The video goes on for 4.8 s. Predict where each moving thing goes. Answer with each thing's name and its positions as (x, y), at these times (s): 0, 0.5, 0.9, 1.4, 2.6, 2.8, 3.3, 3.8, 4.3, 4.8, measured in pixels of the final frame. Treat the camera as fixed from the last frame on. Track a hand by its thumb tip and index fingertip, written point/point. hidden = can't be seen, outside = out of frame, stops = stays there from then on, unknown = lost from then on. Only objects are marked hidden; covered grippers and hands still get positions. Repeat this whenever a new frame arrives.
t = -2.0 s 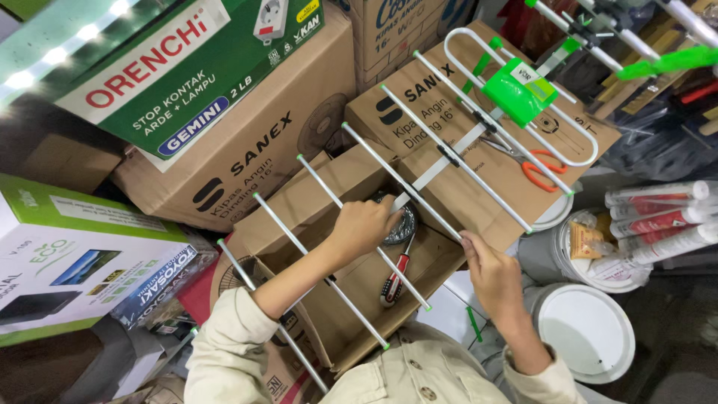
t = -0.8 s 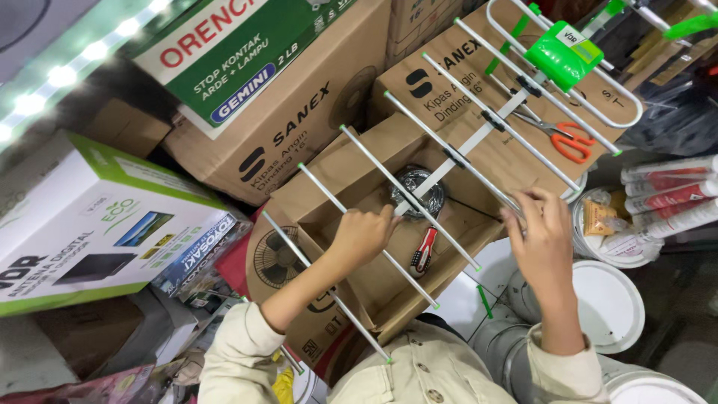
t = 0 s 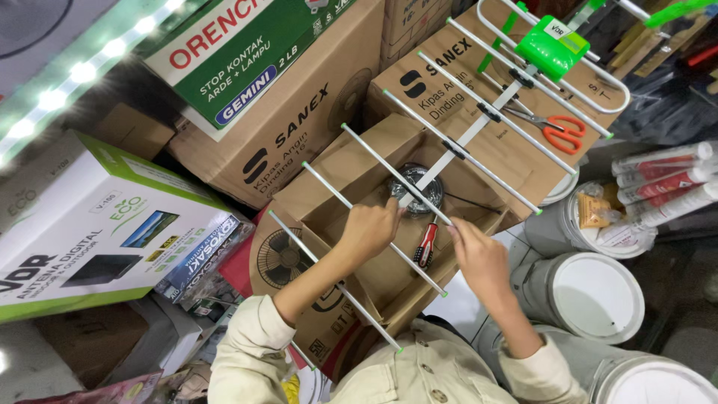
silver and green TV antenna: (489, 112) (490, 115) (492, 107) (491, 110) (501, 128) (501, 120) (496, 114) (500, 115) (517, 122) (512, 109)
left hand: (404, 211)/(388, 214) (383, 232)/(373, 211) (362, 256)/(360, 246) (373, 250)/(361, 247) (379, 249)/(365, 248) (377, 249)/(364, 248) (375, 248)/(363, 247) (375, 249)/(361, 250) (392, 303)/(365, 265) (360, 281)/(347, 244)
right hand: (450, 231)/(452, 220) (412, 281)/(412, 261) (414, 271)/(419, 262) (414, 270)/(417, 255) (408, 358)/(395, 344) (445, 337)/(439, 320) (460, 292)/(459, 271) (487, 250)/(483, 237) (477, 251)/(475, 231) (463, 236)/(462, 213)

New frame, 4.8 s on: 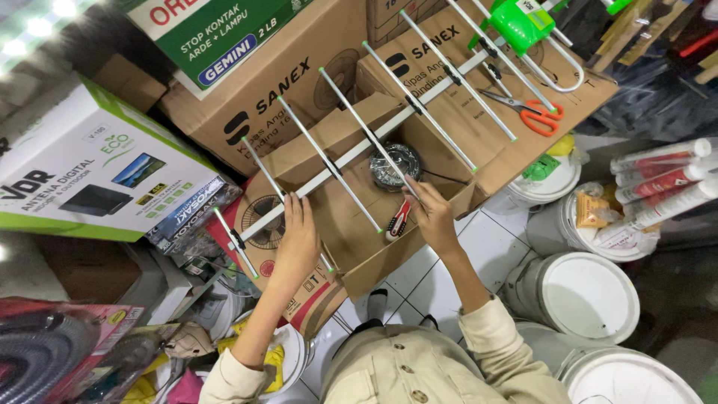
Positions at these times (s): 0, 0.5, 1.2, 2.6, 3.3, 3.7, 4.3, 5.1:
silver and green TV antenna: (452, 74) (455, 65) (458, 61) hidden (184, 18) (184, 18) (184, 18) (426, 77)
green plastic bracket strip: hidden hidden hidden (484, 239) (559, 218) (594, 226) (573, 182) (549, 89)
left hand: (312, 235)/(302, 198) (315, 216)/(299, 180) (328, 217)/(314, 180) (471, 179)/(477, 166) (564, 230)/(569, 217) (605, 224)/(617, 211) (574, 77)/(565, 81) outside
right hand: (407, 196)/(406, 174) (404, 180)/(403, 160) (408, 185)/(415, 158) (487, 247)/(496, 225) (539, 226)/(540, 220) (575, 233)/(583, 220) (586, 178)/(585, 174) (551, 81)/(556, 75)

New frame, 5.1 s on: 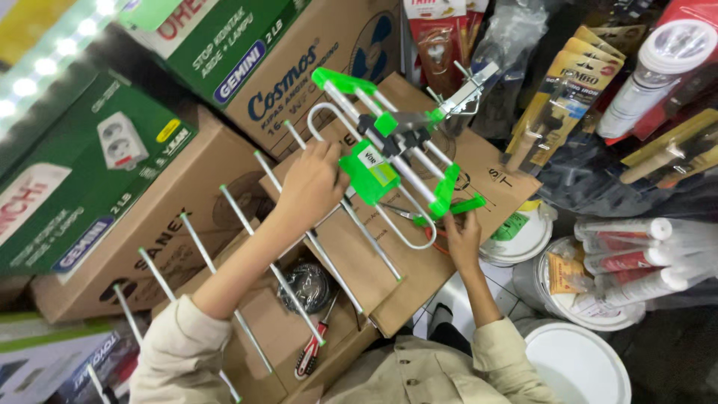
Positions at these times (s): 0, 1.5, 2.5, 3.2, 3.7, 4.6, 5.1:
silver and green TV antenna: (309, 230) (338, 201) (334, 206) (331, 200) (335, 200) stops
green plastic bracket strip: (451, 210) (451, 184) (440, 185) stops
left hand: (341, 173)/(337, 154) (374, 102)/(375, 103) (342, 115)/(341, 115) (366, 120)/(366, 104) (365, 118)/(360, 100) (368, 108)/(373, 99) (364, 132)/(350, 136)
right hand: (446, 210)/(451, 201) (438, 194)/(445, 182) (435, 187)/(436, 178) (436, 192)/(435, 183) (423, 201)/(426, 184) (419, 205)/(425, 191) (418, 200)/(420, 192)

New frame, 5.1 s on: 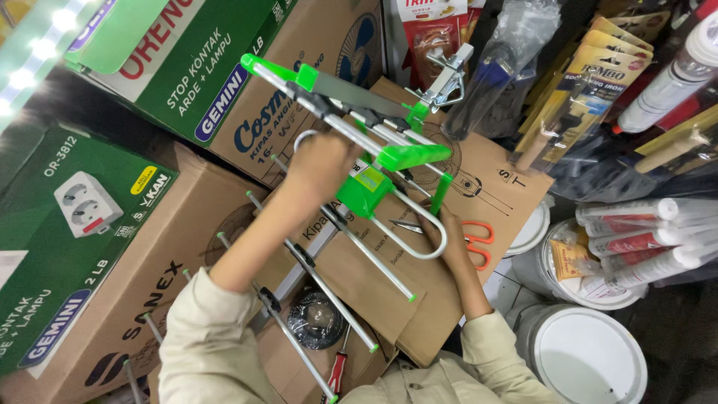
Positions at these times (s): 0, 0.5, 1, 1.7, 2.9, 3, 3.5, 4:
silver and green TV antenna: (334, 219) (336, 219) (342, 219) (343, 214) (345, 223) (342, 228) (342, 277) (348, 252)
green plastic bracket strip: (440, 195) (439, 197) (441, 198) (436, 201) hidden hidden hidden (432, 240)
left hand: (358, 150)/(343, 154) (389, 198)/(393, 165) (403, 203)/(404, 153) (401, 202)/(390, 183) (399, 208)/(394, 179) (397, 213)/(390, 188) (394, 255)/(387, 229) (389, 159)/(384, 150)
right hand: (420, 214)/(421, 205) (425, 226)/(421, 207) (429, 220)/(420, 206) (434, 210)/(432, 203) (456, 184)/(446, 171) (455, 189)/(445, 176) (434, 222)/(428, 206) (456, 227)/(442, 216)

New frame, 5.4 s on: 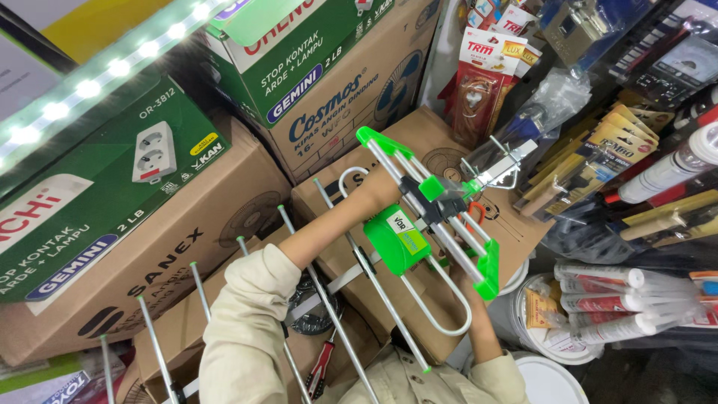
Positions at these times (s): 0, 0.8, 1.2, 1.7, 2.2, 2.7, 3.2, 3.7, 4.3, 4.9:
silver and green TV antenna: (362, 261) (364, 262) (358, 264) (356, 261) (353, 258) (351, 247) (310, 314) stops
green plastic bracket strip: (441, 264) (439, 265) (440, 272) (441, 264) (440, 264) (457, 261) stops
left hand: (408, 179)/(410, 175) (404, 179)/(409, 172) (407, 183)/(402, 176) (403, 176)/(402, 170) (400, 183)/(399, 174) (370, 140)/(349, 94) (374, 179)/(376, 119) (379, 212)/(362, 172) outside outside
right hand: (471, 262)/(455, 249) (481, 251)/(455, 242) (471, 252)/(447, 241) (471, 258)/(449, 244) (473, 259)/(450, 241) (483, 273)/(523, 229) (480, 291)/(494, 209) (530, 383)/(561, 322) outside (323, 349)/(294, 298)

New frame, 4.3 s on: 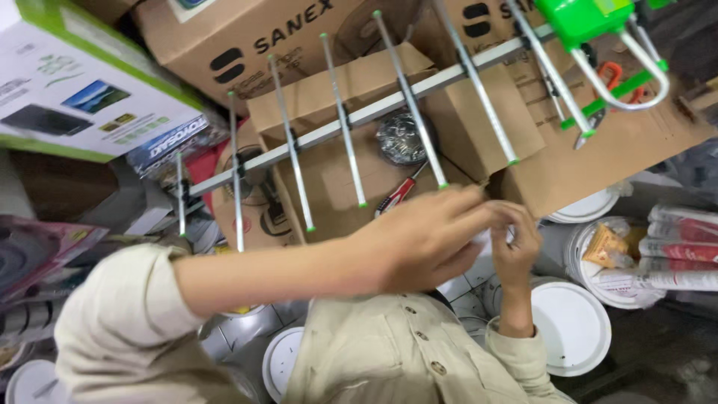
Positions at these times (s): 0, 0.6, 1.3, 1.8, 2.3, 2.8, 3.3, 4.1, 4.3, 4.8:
silver and green TV antenna: (467, 65) (467, 65) (467, 65) (467, 65) (467, 65) (467, 65) (467, 65) (467, 65) (467, 65) (473, 93)
wrapped coil of black cable: (404, 139) (403, 147) (358, 208) (386, 169) (386, 168) (376, 189) (392, 200) (492, 268) (515, 283) (522, 223)
left hand: (474, 250)/(499, 222) (359, 257)/(371, 237) (368, 241)/(344, 243) (367, 241)/(360, 216) (369, 237)/(365, 213) (369, 241)/(365, 215) (364, 229)/(360, 208) (407, 304)/(426, 272) (377, 315)/(397, 282) (412, 154)/(427, 116)
right hand: (493, 215)/(494, 207) (409, 179)/(399, 121) (367, 235)/(357, 181) (447, 174)/(442, 161) (393, 199)/(399, 150) (391, 192)/(399, 171) (397, 196)/(411, 174) (510, 293)/(532, 246) (540, 313)/(562, 257) (568, 262)/(585, 206)

